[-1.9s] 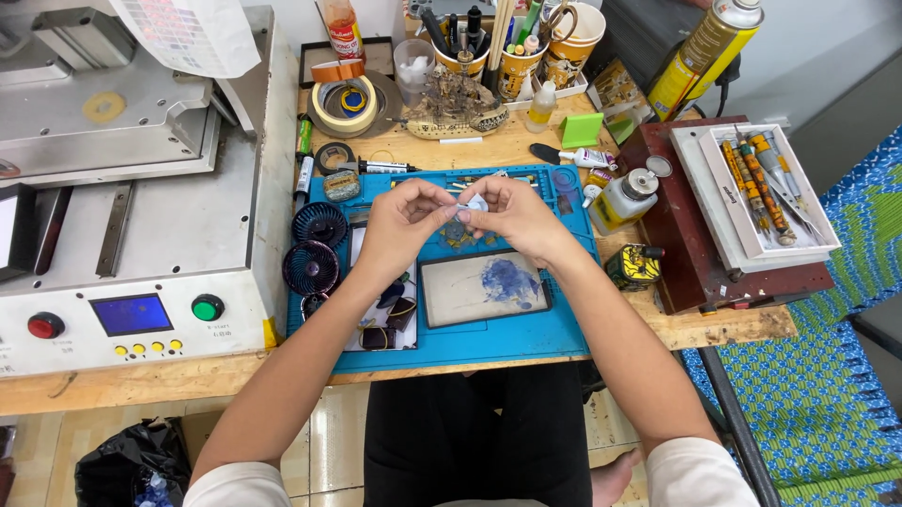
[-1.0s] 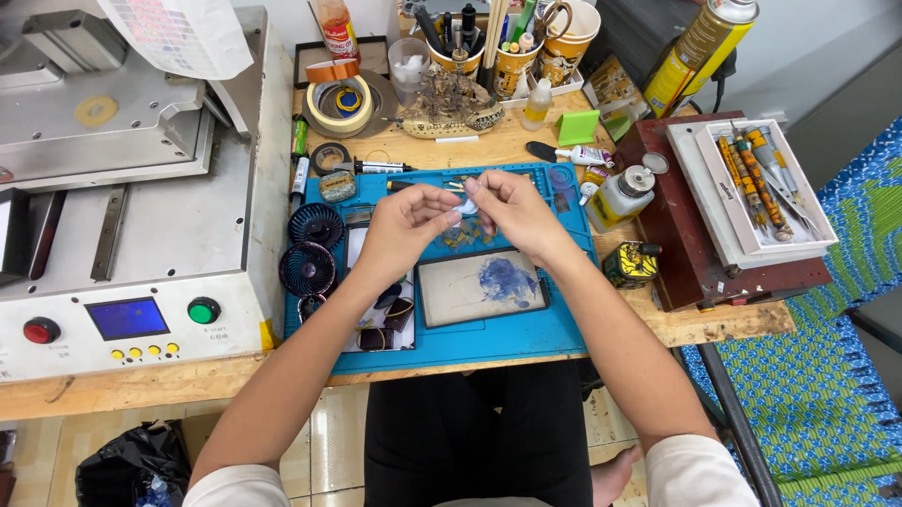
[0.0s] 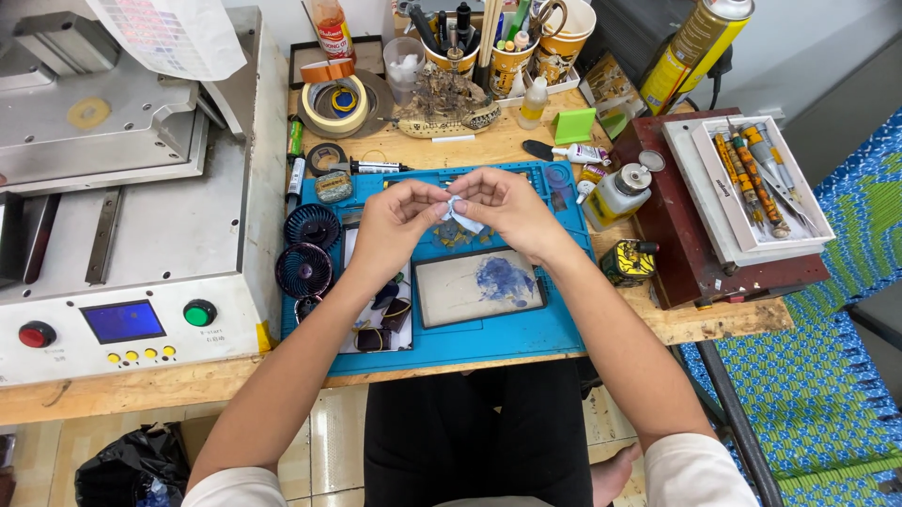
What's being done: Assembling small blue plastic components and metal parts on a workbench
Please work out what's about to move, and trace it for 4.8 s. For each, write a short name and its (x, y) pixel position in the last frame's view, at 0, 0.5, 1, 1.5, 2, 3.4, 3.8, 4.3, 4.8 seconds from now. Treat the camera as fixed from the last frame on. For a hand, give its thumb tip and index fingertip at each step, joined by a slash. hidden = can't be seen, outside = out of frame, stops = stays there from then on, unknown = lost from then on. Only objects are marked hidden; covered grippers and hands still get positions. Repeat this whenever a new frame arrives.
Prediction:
small pale blue cloth: (461, 214) (460, 209) (459, 206) (458, 201) (476, 188) (463, 204) (453, 214) stops
right hand: (451, 205)/(449, 188) (457, 191)/(458, 204) (462, 191)/(459, 201) (454, 188)/(467, 182) (472, 178)/(472, 187) (458, 191)/(458, 199) (449, 200)/(444, 191) (455, 198)/(457, 192) (454, 194)/(456, 196)

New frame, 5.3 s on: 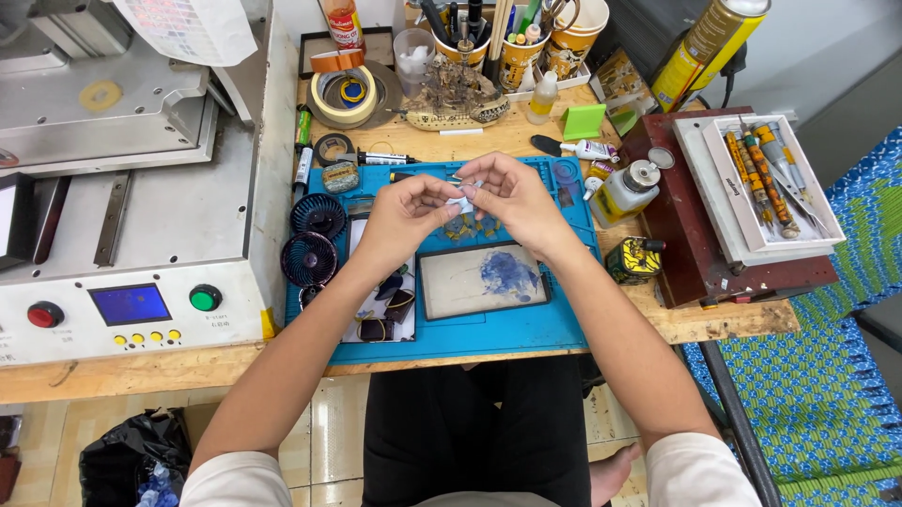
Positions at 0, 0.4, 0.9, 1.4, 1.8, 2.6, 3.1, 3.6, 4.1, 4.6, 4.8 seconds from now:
left hand: (462, 208)/(461, 190) (455, 195)/(451, 194) (454, 199)/(450, 184) (455, 199)/(455, 185) (450, 194)/(447, 178) (450, 195)/(455, 185) (444, 191)/(450, 176) (447, 188)/(450, 186) (448, 187)/(452, 184) (452, 195)/(452, 192) (451, 200)/(451, 184)
right hand: (462, 190)/(460, 169) (465, 180)/(465, 190) (469, 176)/(463, 186) (466, 185)/(467, 192) (460, 195)/(457, 182) (461, 192)/(462, 183) (460, 198)/(458, 178) (460, 189)/(456, 183) (466, 181)/(462, 198) stops

